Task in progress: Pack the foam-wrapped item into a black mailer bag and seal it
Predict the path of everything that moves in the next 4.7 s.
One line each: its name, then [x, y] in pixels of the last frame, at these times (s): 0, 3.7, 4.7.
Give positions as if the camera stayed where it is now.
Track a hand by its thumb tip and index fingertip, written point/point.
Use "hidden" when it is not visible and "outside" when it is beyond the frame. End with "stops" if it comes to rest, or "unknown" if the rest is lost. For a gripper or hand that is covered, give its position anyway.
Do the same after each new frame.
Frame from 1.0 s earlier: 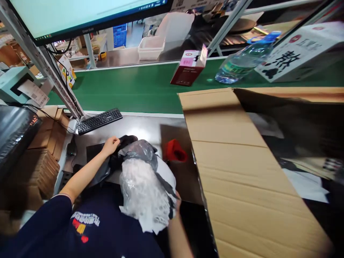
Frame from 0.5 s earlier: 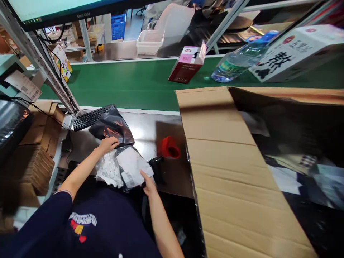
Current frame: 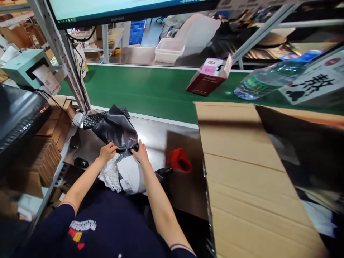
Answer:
white foam-wrapped item in plastic: [124, 173] [122, 162] [124, 160]
black mailer bag: [116, 130] [127, 132] [132, 134]
left hand: [114, 150]/[117, 149] [110, 144]/[109, 144] [116, 145]/[114, 146]
right hand: [132, 150]/[139, 141] [140, 150]/[139, 152] [140, 155]/[141, 157]

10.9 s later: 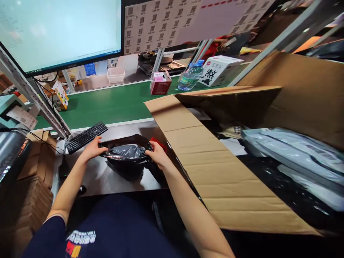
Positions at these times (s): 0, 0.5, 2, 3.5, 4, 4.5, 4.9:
black mailer bag: [127, 159] [127, 142] [120, 157] [118, 157] [120, 156] [120, 157] [119, 154]
left hand: [106, 148]/[103, 140] [102, 127]/[104, 125] [109, 185]/[108, 178] [97, 184]/[96, 179] [99, 179]/[106, 177] [96, 181]/[106, 177] [102, 180]/[107, 176]
right hand: [145, 152]/[146, 144] [154, 132]/[152, 127] [112, 179]/[112, 176] unknown

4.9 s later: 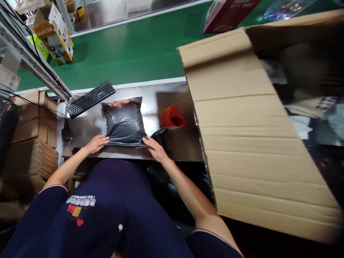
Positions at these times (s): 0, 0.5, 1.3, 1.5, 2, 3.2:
white shipping label: [9, 77] [9, 77] [9, 77] [9, 77] [9, 77] [62, 83]
left hand: [104, 146]/[109, 143] [104, 134]/[102, 142] [120, 136]/[108, 126] [114, 138]/[109, 128] [45, 97]/[41, 90] [69, 91]/[70, 92]
right hand: [148, 147]/[142, 141] [150, 134]/[148, 140] [129, 136]/[141, 125] [137, 137]/[146, 127] [117, 132]/[117, 121] [114, 124]/[111, 121]

